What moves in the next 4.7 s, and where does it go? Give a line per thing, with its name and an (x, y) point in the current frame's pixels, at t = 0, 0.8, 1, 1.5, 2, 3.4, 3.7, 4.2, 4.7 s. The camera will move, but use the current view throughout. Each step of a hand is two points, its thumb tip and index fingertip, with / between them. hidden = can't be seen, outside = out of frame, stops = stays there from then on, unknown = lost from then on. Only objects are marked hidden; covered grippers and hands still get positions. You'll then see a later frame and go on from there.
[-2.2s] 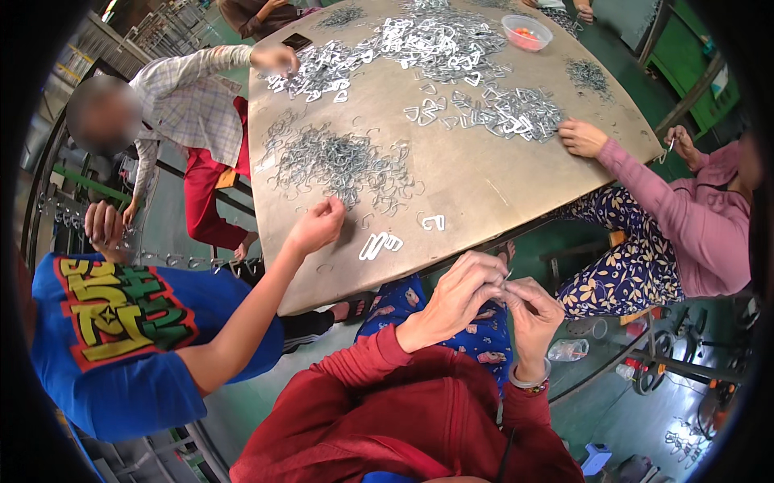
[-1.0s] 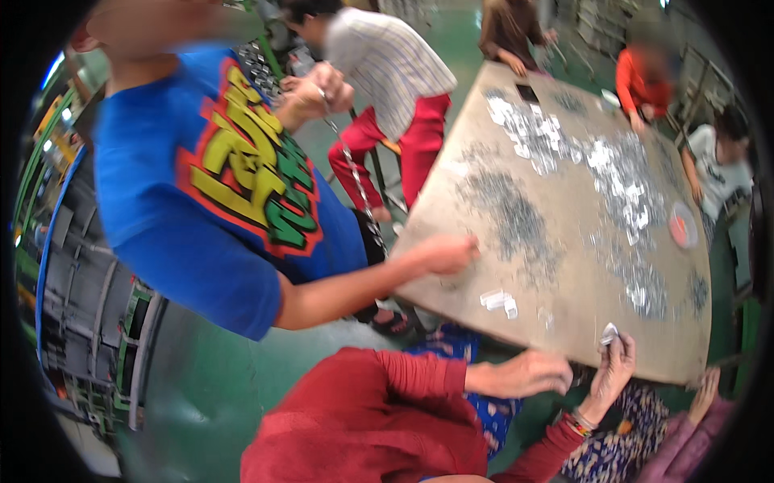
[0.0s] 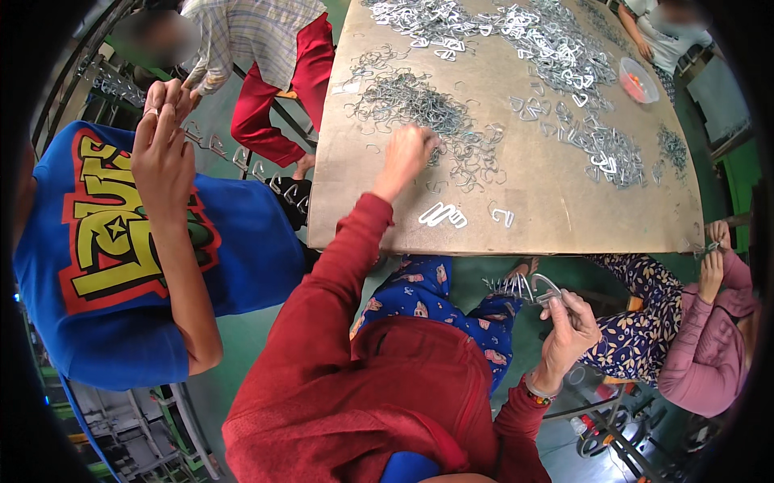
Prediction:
long chain of metal triangular hooks: (524, 287) (523, 309) (526, 306) (572, 301) (560, 298) (562, 285) (539, 286) (539, 281) (558, 277)
left hand: (440, 143)/(435, 139) (441, 99)/(440, 94) (458, 123)/(465, 120) (563, 307)/(560, 299) (547, 296)/(550, 296) (544, 300)/(546, 291) (505, 228)/(509, 210) (444, 133)/(449, 133) (424, 70)/(427, 67)
right hand: (553, 301)/(564, 294) (548, 319)/(559, 311) (553, 320)/(563, 311) (567, 304)/(573, 295) (600, 295)/(605, 282) (573, 290)/(588, 273) (571, 299)/(581, 291) (568, 289)/(573, 273) (585, 266)/(586, 249)

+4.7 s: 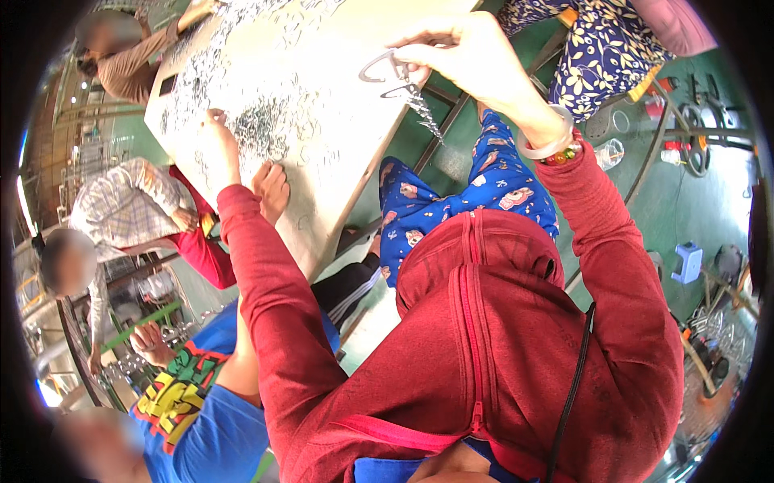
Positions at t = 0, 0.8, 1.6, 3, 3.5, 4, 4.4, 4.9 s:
long chain of metal triangular hooks: (405, 91) (429, 23) hidden hidden hidden hidden hidden hidden
left hand: (217, 117)/(217, 112) (427, 25)/(420, 22) (461, 37)/(459, 53) (430, 43)/(424, 58) (438, 41)/(430, 59) (433, 62)/(435, 73) (474, 179)/(475, 173) (442, 169)/(448, 163)
right hand: (404, 52)/(391, 43) (452, 34)/(440, 17) unknown

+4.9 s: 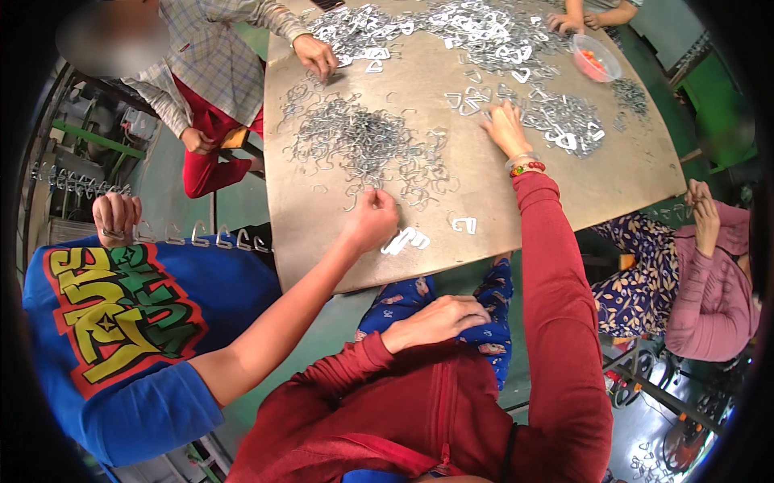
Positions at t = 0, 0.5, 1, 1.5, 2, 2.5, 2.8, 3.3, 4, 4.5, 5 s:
short chain of metal triangular hooks: hidden (525, 168) (534, 181) (535, 172) (531, 172) (511, 260) (503, 260) (499, 282) (531, 274) (534, 265) (554, 292)
left hand: (482, 321)/(487, 317) (470, 230)/(455, 199) (441, 187)/(434, 169) (429, 143)/(429, 138) (422, 144)/(421, 140) (502, 267)/(502, 263) (492, 260)/(496, 257) (491, 283)/(491, 282) (517, 287)/(519, 279) (475, 221)/(474, 197) (448, 141)/(443, 137)
right hand: (486, 119)/(492, 112) (528, 169)/(532, 156) (541, 177)/(544, 169) (539, 172)/(543, 165) (538, 178)/(539, 168) (514, 271)/(518, 257) (522, 271)/(524, 255) (562, 152)/(557, 137) (541, 276)/(549, 256) (542, 275)/(551, 264) (557, 303)/(570, 294)

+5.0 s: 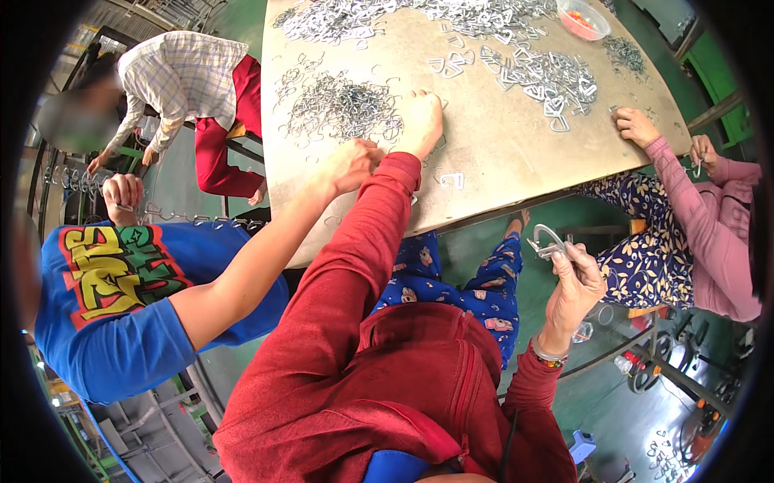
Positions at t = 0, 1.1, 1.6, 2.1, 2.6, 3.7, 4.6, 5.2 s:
short chain of metal triangular hooks: (547, 244) (522, 246) (513, 247) (536, 228) (537, 217) (513, 243) (525, 247) (492, 268)
left hand: (434, 106)/(428, 103) (513, 243)/(515, 235) (507, 244)/(516, 237) (511, 245)/(516, 238) (511, 242)/(513, 234) (339, 130)/(341, 111) (514, 252)/(513, 246) (486, 268)/(484, 264)
right hand: (552, 256)/(565, 245) (521, 253)/(537, 217) (556, 124)/(564, 116) (555, 210)/(551, 195) (551, 223)/(560, 201) (537, 250)/(546, 234) (531, 260)/(535, 243) (553, 115)/(549, 102)

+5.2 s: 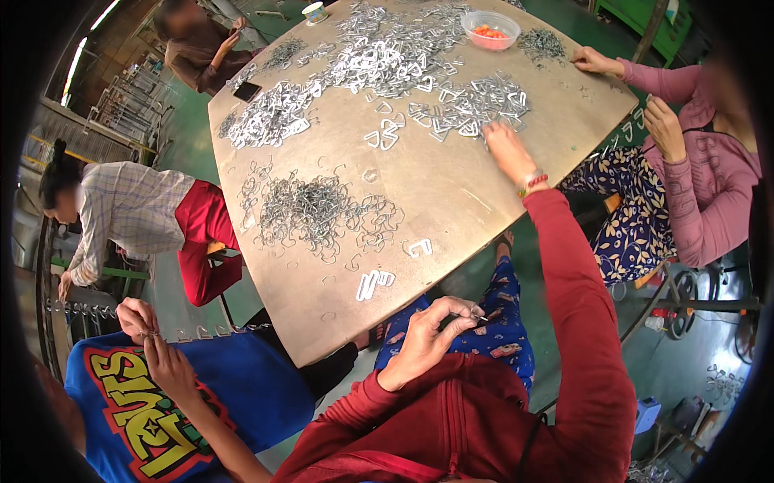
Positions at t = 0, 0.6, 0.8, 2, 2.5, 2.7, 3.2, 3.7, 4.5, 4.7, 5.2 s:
short chain of metal triangular hooks: (476, 318) (462, 313) (473, 307) (479, 279) (477, 293) (469, 296) (480, 293) (464, 302) (467, 280) (468, 278) (470, 291)
left hand: (472, 319)/(468, 316) (459, 320)/(455, 315) (467, 314)/(464, 309) (338, 212)/(338, 208) (317, 202)/(319, 193) (359, 219)/(360, 212) (471, 303)/(469, 295) (458, 304)/(455, 304) (463, 297)/(459, 291) (466, 299)/(458, 285) (345, 199)/(339, 197)
right hand: (496, 142)/(488, 130) (463, 139)/(462, 127) (474, 196)/(473, 180) (500, 285)/(502, 269) (501, 293)/(504, 278) (491, 297)/(494, 281) (483, 302)/(484, 287) (476, 199)/(487, 202) (477, 277)/(477, 259) (481, 280)/(483, 266) (494, 294)/(497, 280)

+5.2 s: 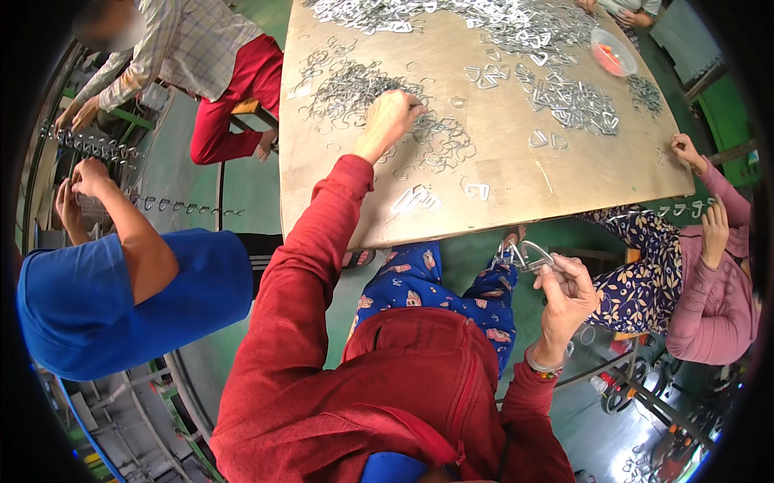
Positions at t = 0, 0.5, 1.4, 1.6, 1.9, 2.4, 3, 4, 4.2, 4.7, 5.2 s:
short chain of metal triangular hooks: (522, 256) (518, 264) (535, 264) (536, 261) (528, 265) (503, 263) (525, 253) (538, 254) (541, 258) (547, 262) (531, 257)
left hand: (421, 110)/(415, 106) (420, 110)/(419, 104) (523, 260)/(527, 250) (523, 262)/(528, 255) (513, 252)/(519, 250) (495, 238)/(493, 236) (517, 229)/(513, 228) (389, 145)/(388, 123) (416, 103)/(418, 93) (412, 84)/(419, 74) (527, 225)/(529, 218)
right hand: (543, 270)/(554, 257) (544, 272)/(552, 262) (538, 274)/(545, 261) (533, 271)/(542, 258) (542, 254)/(544, 241) (538, 118)/(539, 117) (559, 241)/(563, 230) (565, 262)/(573, 254) (569, 267)/(578, 259) (570, 272)/(581, 262) (555, 260)/(562, 249)

